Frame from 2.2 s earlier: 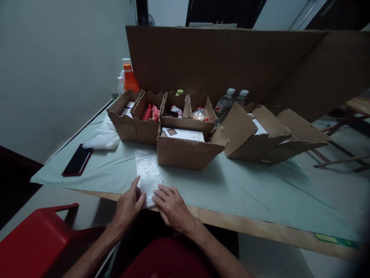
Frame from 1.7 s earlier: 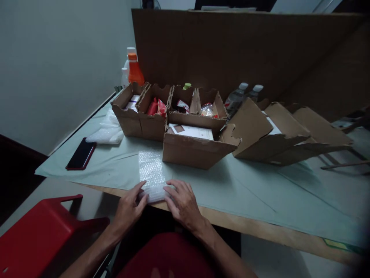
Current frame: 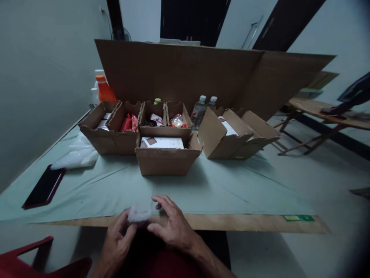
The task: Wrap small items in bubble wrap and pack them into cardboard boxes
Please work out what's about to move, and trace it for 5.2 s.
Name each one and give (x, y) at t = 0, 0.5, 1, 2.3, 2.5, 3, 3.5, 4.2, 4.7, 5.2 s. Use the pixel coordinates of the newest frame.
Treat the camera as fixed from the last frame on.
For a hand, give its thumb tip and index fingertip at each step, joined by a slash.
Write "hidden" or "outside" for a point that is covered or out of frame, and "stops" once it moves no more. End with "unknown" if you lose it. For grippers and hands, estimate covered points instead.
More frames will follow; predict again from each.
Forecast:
bubble wrap sheet: (140, 214) (180, 177) hidden (183, 148) (219, 178) (209, 183) (234, 186) (217, 172) hidden hidden
cardboard box with white carton: (166, 153) (166, 153) (169, 152) (158, 158) (192, 187) (187, 183) (222, 170) (218, 153) (207, 134) (207, 128)
left hand: (140, 219)/(141, 211) (131, 181)/(133, 175) (139, 163)/(143, 161) (133, 178)/(128, 167) (165, 191)/(159, 178) (156, 202)/(147, 188) (198, 179)/(189, 163) (194, 173)/(193, 162) (191, 173)/(185, 158) (191, 174)/(186, 160)
right hand: (149, 228)/(148, 200) (193, 170)/(189, 167) (190, 139)/(188, 138) (182, 176)/(180, 167) (210, 197)/(208, 187) (217, 196)/(212, 176) (232, 199)/(232, 193) (216, 185)/(216, 184) (210, 161)/(210, 162) (196, 161)/(194, 152)

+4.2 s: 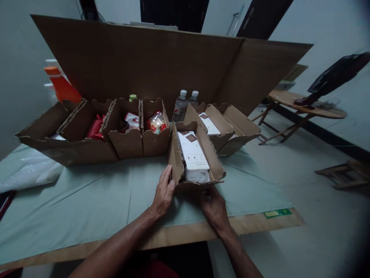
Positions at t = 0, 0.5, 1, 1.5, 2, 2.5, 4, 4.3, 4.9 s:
cardboard box with white carton: (194, 158) (185, 135) (184, 129) (184, 129) (184, 129) (184, 129) (185, 132) (184, 130) (182, 126)
cardboard box with red and yellow snack bag: (156, 127) (156, 127) (156, 127) (156, 127) (158, 132) (148, 176) stops
left hand: (173, 180)/(172, 166) (171, 178)/(165, 161) (171, 179)/(166, 163) (169, 175)/(164, 164) (147, 182)/(143, 170) (144, 206)/(137, 178) (180, 124)/(179, 125) unknown
right hand: (197, 191)/(198, 188) (192, 163)/(193, 163) (177, 164)/(175, 154) (175, 162)/(172, 152) (163, 147)/(158, 146) (255, 251)/(266, 223) (253, 142)/(236, 137) (253, 145)/(237, 138) (218, 195)/(213, 181)

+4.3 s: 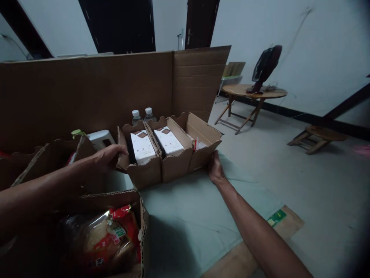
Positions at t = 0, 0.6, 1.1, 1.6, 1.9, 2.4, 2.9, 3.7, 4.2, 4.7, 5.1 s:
cardboard box with white carton: (136, 155) (133, 148) stops
cardboard box with red and yellow snack bag: (95, 239) (95, 239) (75, 237) (66, 241) (81, 239) (125, 206) (155, 205) (169, 180) stops
right hand: (216, 148)/(202, 143) (189, 237)/(182, 213) (112, 260)/(116, 226) (115, 262)/(109, 233) (131, 256)/(126, 228) (168, 239)/(167, 213) (187, 229)/(190, 206) unknown

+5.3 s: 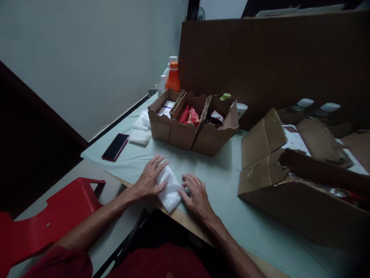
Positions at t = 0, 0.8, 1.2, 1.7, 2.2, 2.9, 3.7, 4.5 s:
bubble wrap sheet: (169, 188) (195, 206) (201, 208) (198, 212) (198, 196) (199, 197) (203, 198) (196, 204)
left hand: (162, 181)/(166, 163) (177, 178)/(174, 172) (169, 190)/(174, 178) (180, 182)/(184, 170) (183, 174)/(180, 162) (187, 190)/(191, 183) (181, 188)/(184, 178) unknown
right hand: (180, 190)/(181, 187) (229, 207)/(230, 201) (246, 245)/(233, 220) (246, 207)/(237, 210) (239, 208)/(239, 197) (236, 244)/(222, 223) (228, 215)/(231, 198) (220, 218)/(220, 207)

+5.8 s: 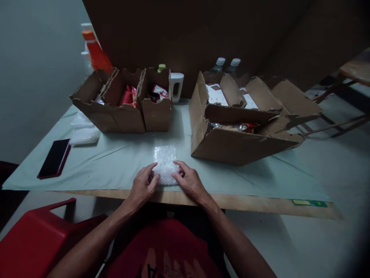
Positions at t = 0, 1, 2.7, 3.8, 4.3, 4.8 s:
cardboard box with red and yellow snack bag: (240, 137) (240, 137) (259, 130) (184, 149) (182, 156) (185, 150)
bubble wrap sheet: (166, 165) (165, 167) (248, 150) (204, 156) (202, 165) (206, 157)
left hand: (157, 174)/(157, 164) (158, 167)/(157, 160) (215, 145)/(224, 145) (159, 163)/(147, 153) (154, 166)/(146, 152) (168, 174)/(151, 157)
right hand: (174, 172)/(172, 161) (172, 180)/(168, 169) (247, 144)/(243, 147) (208, 170)/(207, 152) (204, 187)/(206, 169) (220, 158)/(208, 151)

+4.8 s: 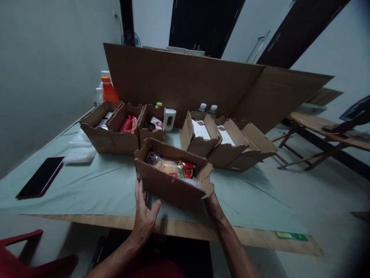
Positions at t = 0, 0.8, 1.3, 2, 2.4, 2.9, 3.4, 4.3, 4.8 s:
cardboard box with red and yellow snack bag: (172, 175) (181, 142) (178, 127) stops
bubble wrap sheet: (191, 183) (171, 147) hidden hidden hidden hidden hidden hidden hidden
cardboard box with dark red and white pouches: (153, 124) (153, 124) (153, 124) (153, 130) (169, 178) (181, 188) (189, 160) stops
bubble wrap sheet: (80, 156) (80, 156) (80, 156) (80, 156) (80, 156) (80, 156) (80, 156) (75, 156) (143, 199)
left hand: (156, 198)/(142, 179) (165, 168)/(163, 158) (158, 193)/(162, 188) (144, 200)/(149, 195) (125, 195)/(118, 176) (153, 195)/(149, 183) (161, 176)/(158, 162) (78, 159)/(83, 156) (132, 193)/(139, 173)
right hand: (203, 184)/(194, 177) (192, 179)/(189, 174) (186, 182)/(182, 180) (153, 140)/(150, 139) (206, 201)/(195, 191) (203, 216)/(207, 190) (202, 174)/(204, 168) (195, 197)/(195, 194) (161, 191)/(157, 194)

